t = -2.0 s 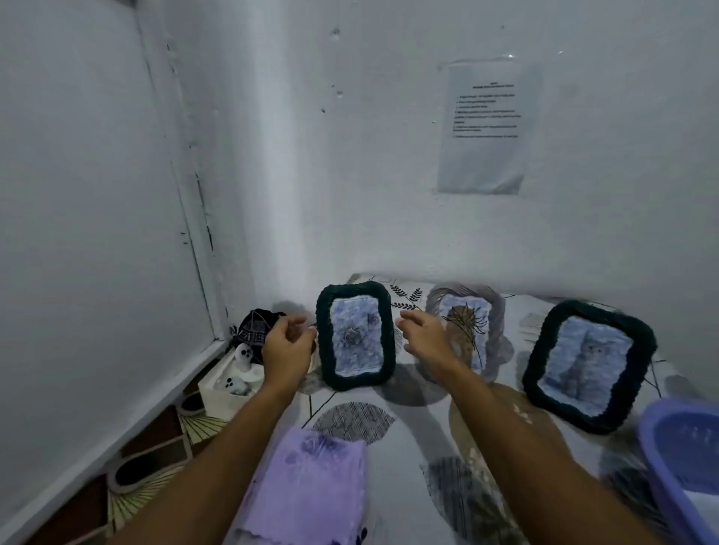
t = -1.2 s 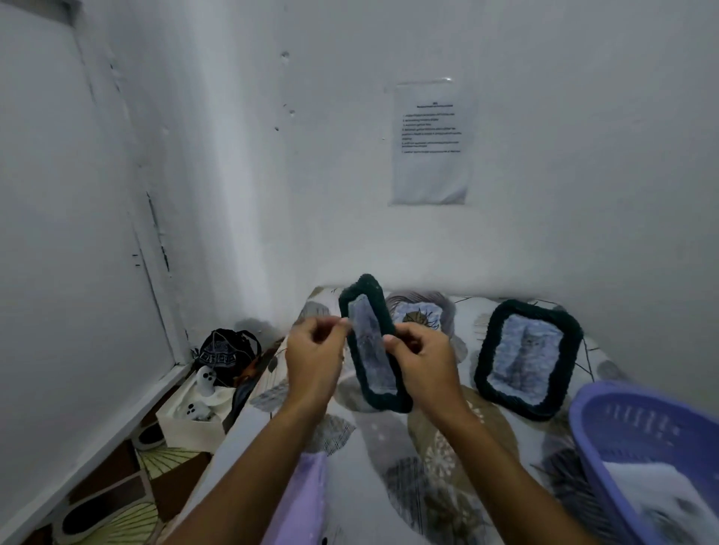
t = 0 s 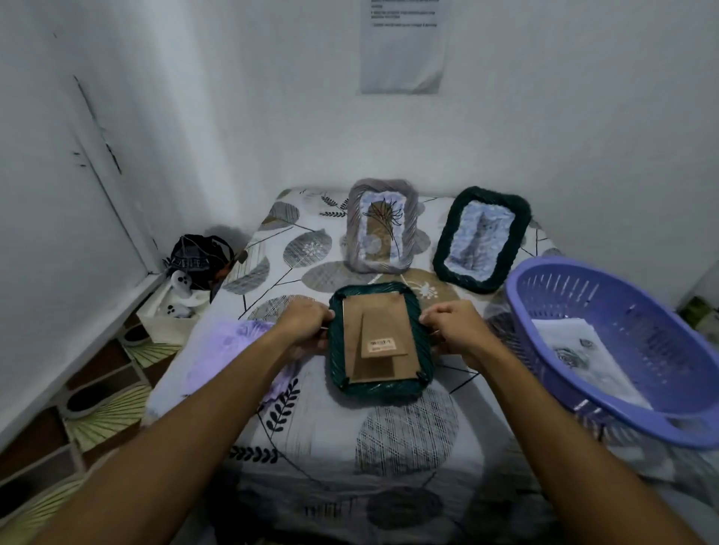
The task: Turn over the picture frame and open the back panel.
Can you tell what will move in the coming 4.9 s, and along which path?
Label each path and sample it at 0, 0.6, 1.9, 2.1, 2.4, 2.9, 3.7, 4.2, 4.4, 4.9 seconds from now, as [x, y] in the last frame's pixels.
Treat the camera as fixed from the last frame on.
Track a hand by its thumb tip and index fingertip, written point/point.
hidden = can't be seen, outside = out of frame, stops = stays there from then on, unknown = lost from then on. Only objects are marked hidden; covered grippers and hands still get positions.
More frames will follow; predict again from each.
dark green woven picture frame: [379, 342] [381, 357] stops
brown cardboard back panel with stand: [379, 337] [381, 353] stops
left hand: [329, 318]/[333, 319] [344, 325]/[341, 333] [361, 308]/[351, 307] [357, 309]/[350, 307] [351, 311]/[347, 308] [354, 320]/[336, 311] [354, 385]/[333, 370] [340, 382]/[332, 368] [332, 381]/[332, 369] [342, 376]/[329, 360]
right hand: [421, 319]/[418, 324] [425, 342]/[430, 350] [405, 308]/[409, 310] [407, 308]/[408, 309] [411, 310]/[408, 311] [409, 321]/[409, 321] [409, 379]/[421, 370] [424, 382]/[421, 376] [428, 385]/[422, 380] [423, 376]/[431, 357]

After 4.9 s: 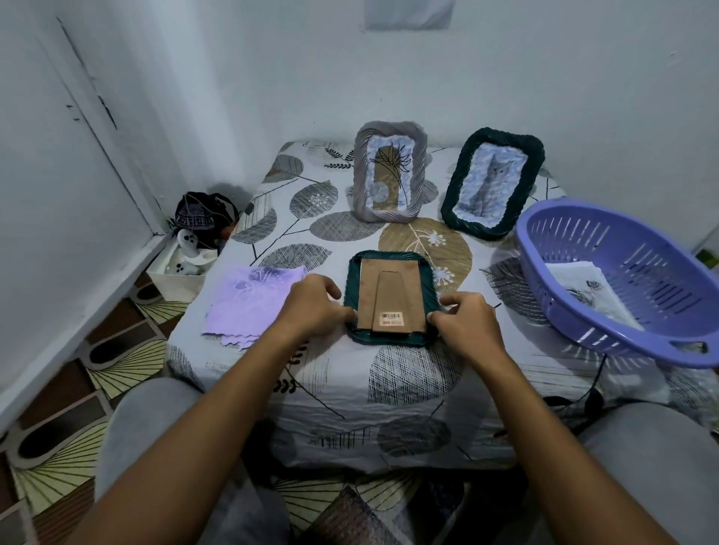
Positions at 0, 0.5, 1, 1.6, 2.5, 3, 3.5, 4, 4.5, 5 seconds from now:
dark green woven picture frame: [391, 298] [391, 293] [391, 293] [391, 293] [373, 298] [354, 299] stops
brown cardboard back panel with stand: [391, 296] [389, 290] [389, 290] [389, 290] [372, 294] [349, 294] [347, 289] [348, 284] [350, 279] [351, 270]
old drawing paper: hidden hidden hidden hidden hidden hidden hidden hidden [309, 293] [359, 279]
folded lilac cloth: [252, 301] [262, 301] [270, 281] [274, 258] [264, 261] stops
left hand: [354, 315]/[340, 301] [255, 352]/[261, 308] [253, 318]/[264, 291] [265, 292]/[271, 266] [329, 287]/[329, 274] [317, 278]/[313, 266] [335, 271]/[340, 276] [319, 261]/[327, 266] [337, 263]/[340, 268] [334, 275]/[333, 270]
right hand: [432, 314]/[440, 298] [276, 333]/[263, 297] [270, 305]/[268, 289] [280, 276]/[278, 262] [421, 296]/[418, 298] [404, 283]/[393, 283] [370, 285]/[366, 285] [372, 283]/[367, 276] [376, 281]/[371, 274] [384, 268]/[381, 269]

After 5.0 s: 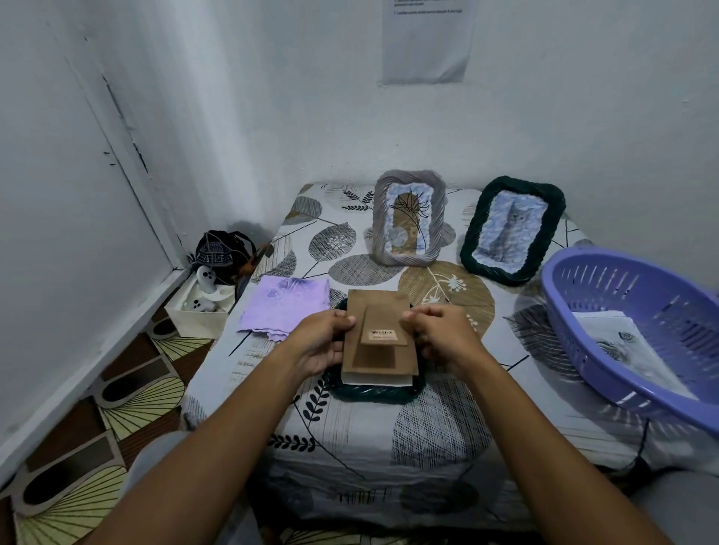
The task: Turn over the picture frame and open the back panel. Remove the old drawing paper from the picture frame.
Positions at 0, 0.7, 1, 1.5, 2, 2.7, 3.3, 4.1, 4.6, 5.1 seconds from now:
brown cardboard back panel with stand: [380, 333] [464, 348] [466, 351] [467, 357] stops
old drawing paper: [376, 380] [376, 380] [376, 380] [376, 380] [376, 380] [376, 380] [387, 349] [445, 304] [518, 313] [566, 349]
left hand: [354, 324]/[354, 319] [431, 392]/[415, 330] [431, 410]/[422, 341] [433, 408]/[419, 342] [433, 409]/[416, 334] [414, 388]/[388, 324] [393, 390]/[375, 330] [407, 285]/[404, 291] [479, 307]/[468, 293] [539, 337]/[529, 324]
right hand: [406, 318]/[403, 319] [485, 341]/[474, 325] [487, 344]/[478, 337] [488, 330]/[481, 337] [455, 367]/[459, 330] [420, 330]/[415, 326] [400, 339]/[397, 332] [446, 292]/[441, 293] [543, 315]/[559, 292] [572, 313]/[585, 320]

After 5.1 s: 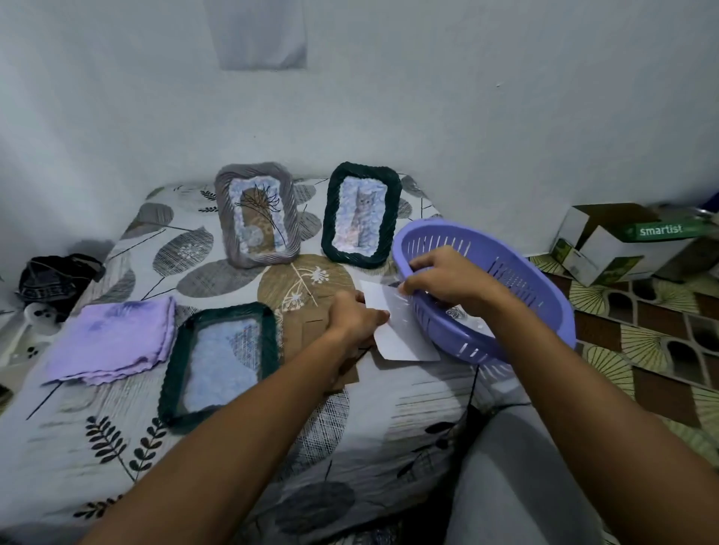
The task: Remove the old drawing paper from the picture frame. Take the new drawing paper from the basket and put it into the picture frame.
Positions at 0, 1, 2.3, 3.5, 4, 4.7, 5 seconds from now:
new drawing paper: [472, 321] [455, 312] [389, 244] [217, 347] [219, 360] stops
left hand: [389, 315]/[378, 305] [409, 268]/[399, 276] [363, 201]/[381, 215] [204, 383]/[213, 329] [199, 395]/[210, 343] [191, 403]/[205, 334] [193, 403]/[205, 335]
right hand: [404, 288]/[414, 293] [457, 300]/[484, 293] [373, 220]/[370, 232] [255, 332]/[256, 328] [240, 373]/[241, 331] [242, 398]/[240, 333] [242, 398]/[240, 335]

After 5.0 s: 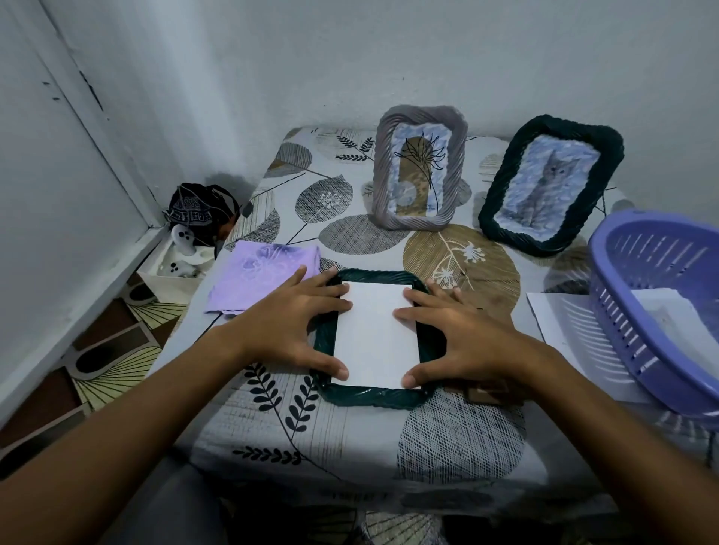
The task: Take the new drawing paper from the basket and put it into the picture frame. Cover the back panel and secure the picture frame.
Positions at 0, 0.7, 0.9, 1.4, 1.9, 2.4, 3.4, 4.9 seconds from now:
dark green woven picture frame: [375, 337] [375, 337] [377, 338] [382, 336] [385, 338] [380, 351] stops
brown cardboard back panel with stand: [488, 385] [488, 385] [488, 385] [487, 351] [485, 351] [491, 344] [443, 315] [381, 324]
new drawing paper: [375, 335] [377, 334] [381, 335] [387, 334] [388, 334] [377, 378] stops
left hand: [349, 373]/[353, 297] [349, 372]/[355, 300] [363, 370]/[367, 295] [418, 396]/[421, 318] [420, 397]/[421, 318] [464, 350]/[450, 304] [401, 296]/[410, 282] [349, 313]/[345, 296]
right hand: [401, 383]/[392, 306] [399, 377]/[392, 306] [438, 303]/[440, 285] [457, 334]/[488, 329] [447, 343]/[489, 327] [466, 331]/[487, 338] [444, 305]/[460, 271] [389, 311]/[408, 297]

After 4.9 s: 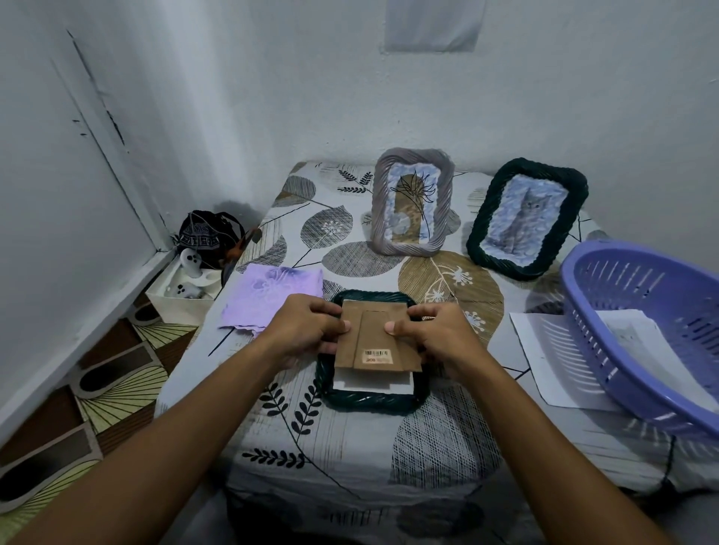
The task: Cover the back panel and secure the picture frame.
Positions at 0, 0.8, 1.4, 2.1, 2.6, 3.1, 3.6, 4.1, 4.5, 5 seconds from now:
brown cardboard back panel with stand: [377, 336] [374, 343] [373, 349] stops
left hand: [349, 328]/[346, 314] [345, 334]/[342, 318] [346, 340]/[343, 326] [353, 339]/[348, 305] [347, 378]/[354, 314] [343, 305]/[350, 292] [336, 304]/[345, 296] stops
right hand: [384, 326]/[402, 314] [380, 337]/[398, 323] [375, 344]/[397, 328] [384, 337]/[402, 312] [403, 384]/[396, 315] [414, 305]/[410, 304] [413, 307]/[403, 297] [409, 307]/[403, 299] [407, 301]/[404, 299] [406, 302]/[403, 301]

